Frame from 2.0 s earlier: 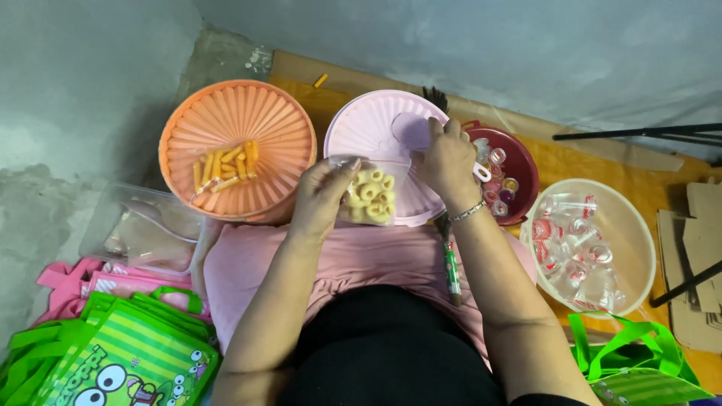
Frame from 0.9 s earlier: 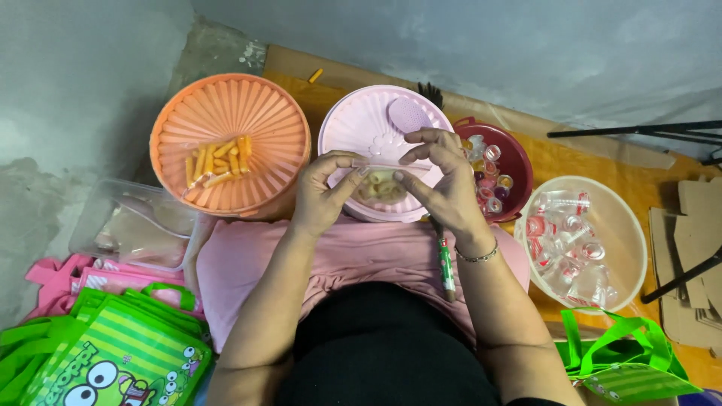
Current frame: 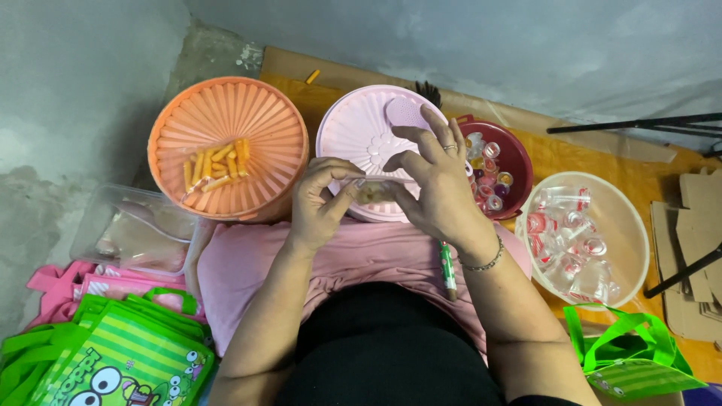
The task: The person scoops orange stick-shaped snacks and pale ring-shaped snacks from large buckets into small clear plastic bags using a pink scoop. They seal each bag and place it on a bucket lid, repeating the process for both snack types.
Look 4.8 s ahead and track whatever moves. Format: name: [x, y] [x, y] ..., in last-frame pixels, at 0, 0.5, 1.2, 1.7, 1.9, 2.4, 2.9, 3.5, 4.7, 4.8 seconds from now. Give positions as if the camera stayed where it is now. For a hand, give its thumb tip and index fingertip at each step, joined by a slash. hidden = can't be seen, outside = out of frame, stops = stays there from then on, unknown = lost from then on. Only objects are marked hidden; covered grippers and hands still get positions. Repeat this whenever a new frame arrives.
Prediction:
left hand: [361, 179]/[361, 179] [378, 191]/[372, 192] [370, 194]/[369, 193] [380, 200]/[376, 192] [379, 200]/[374, 198] [363, 197]/[358, 197] [375, 195]/[371, 194] [370, 199]/[365, 200] [371, 200]/[371, 196] [371, 199]/[371, 197]
right hand: [382, 183]/[389, 171] [381, 188]/[390, 183] [400, 186]/[405, 186] [397, 192]/[398, 195] [397, 194]/[397, 197] [401, 179]/[402, 181] [385, 192]/[384, 192] [382, 195]/[378, 195] [385, 193]/[384, 197] [388, 191]/[394, 193]

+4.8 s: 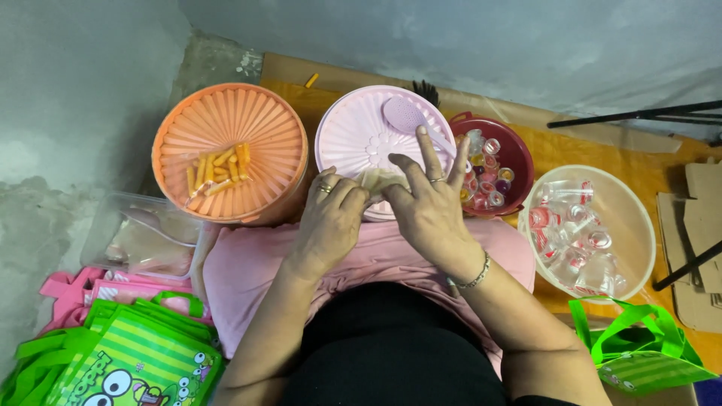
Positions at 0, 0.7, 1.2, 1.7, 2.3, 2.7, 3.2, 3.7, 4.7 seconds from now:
clear bag of pale ring snacks: [379, 184] [383, 188] [362, 176] [376, 184] [376, 181] [376, 178] [375, 177] [373, 188] [385, 221]
left hand: [367, 198]/[367, 196] [374, 198]/[359, 169] [337, 164]/[339, 164] [368, 181]/[368, 171] [365, 187]/[360, 187] [361, 190]/[354, 191] [357, 185]/[354, 185] [385, 218]/[371, 161] [394, 230]/[381, 200]
right hand: [384, 189]/[389, 192] [410, 192]/[415, 190] [444, 157]/[442, 159] [384, 173]/[390, 174] [395, 174]/[398, 178] [404, 175]/[409, 182] [408, 178]/[409, 172] [387, 184]/[389, 181] [387, 180]/[389, 182]

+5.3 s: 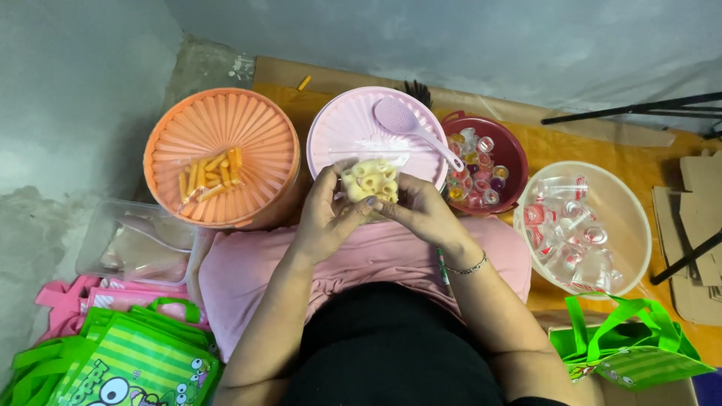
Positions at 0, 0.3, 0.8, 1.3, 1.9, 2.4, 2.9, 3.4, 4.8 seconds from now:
clear bag of pale ring snacks: [370, 180] [368, 189] [370, 184] [372, 185] [343, 183] [297, 194] [224, 186] [225, 168] [231, 168]
left hand: [377, 199]/[360, 164] [364, 201]/[352, 179] [371, 197]/[354, 188] [363, 200]/[354, 180] [336, 193]/[321, 175] [263, 196]/[260, 185] [209, 203]/[157, 186] [218, 191]/[155, 173] [54, 344]/[77, 359]
right hand: [368, 205]/[370, 192] [365, 219]/[366, 204] [371, 213]/[377, 199] [381, 205]/[376, 204] [354, 214]/[361, 191] [320, 214]/[321, 182] [250, 207]/[256, 145] [258, 194]/[257, 139] [302, 207]/[312, 180]

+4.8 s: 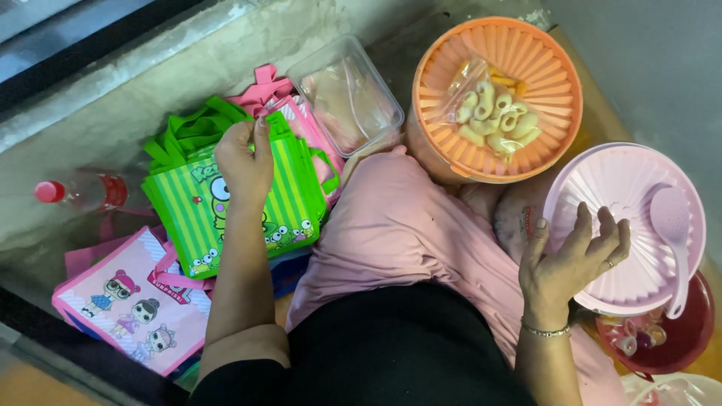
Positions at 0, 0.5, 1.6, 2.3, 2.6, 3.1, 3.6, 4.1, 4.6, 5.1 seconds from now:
empty clear plastic bag: hidden hidden hidden hidden hidden hidden hidden [340, 63] [347, 61] [485, 150]
left hand: [259, 121]/[259, 146] [254, 124]/[243, 156] [299, 129]/[298, 123] [329, 93]/[335, 83] [329, 87]/[331, 75] [338, 81]/[338, 81] [345, 79]/[338, 84] [340, 73]/[336, 59] [341, 36]/[339, 35] [466, 123]/[459, 116]
right hand: [550, 220]/[583, 207] [529, 216]/[572, 206] [523, 215]/[566, 203] [522, 207]/[565, 198] [526, 205]/[568, 195] [526, 210]/[569, 197] [527, 209]/[569, 198] [528, 210]/[568, 199] [529, 213]/[567, 200] [550, 218]/[586, 204]

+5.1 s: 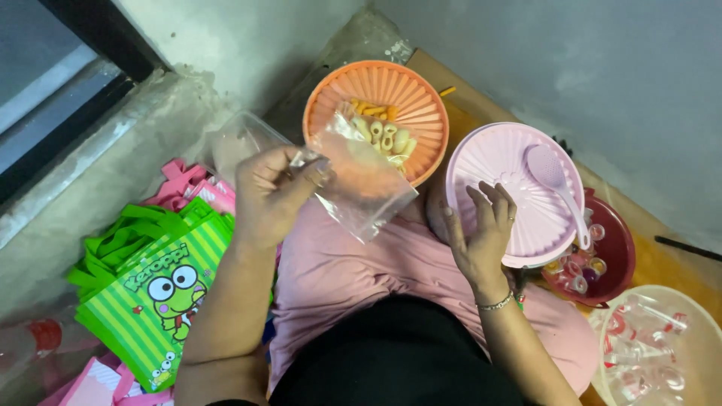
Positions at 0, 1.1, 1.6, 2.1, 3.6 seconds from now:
empty clear plastic bag: [355, 180] [505, 285] [488, 301] [487, 299] [518, 283]
left hand: [331, 166]/[324, 162] [505, 304]/[533, 254] [511, 294]/[511, 276] [498, 291]/[499, 271] [510, 288]/[515, 261]
right hand: [448, 210]/[469, 189] [502, 294]/[517, 303] [525, 285]/[552, 288] [520, 282]/[525, 287] [549, 289]/[550, 291]

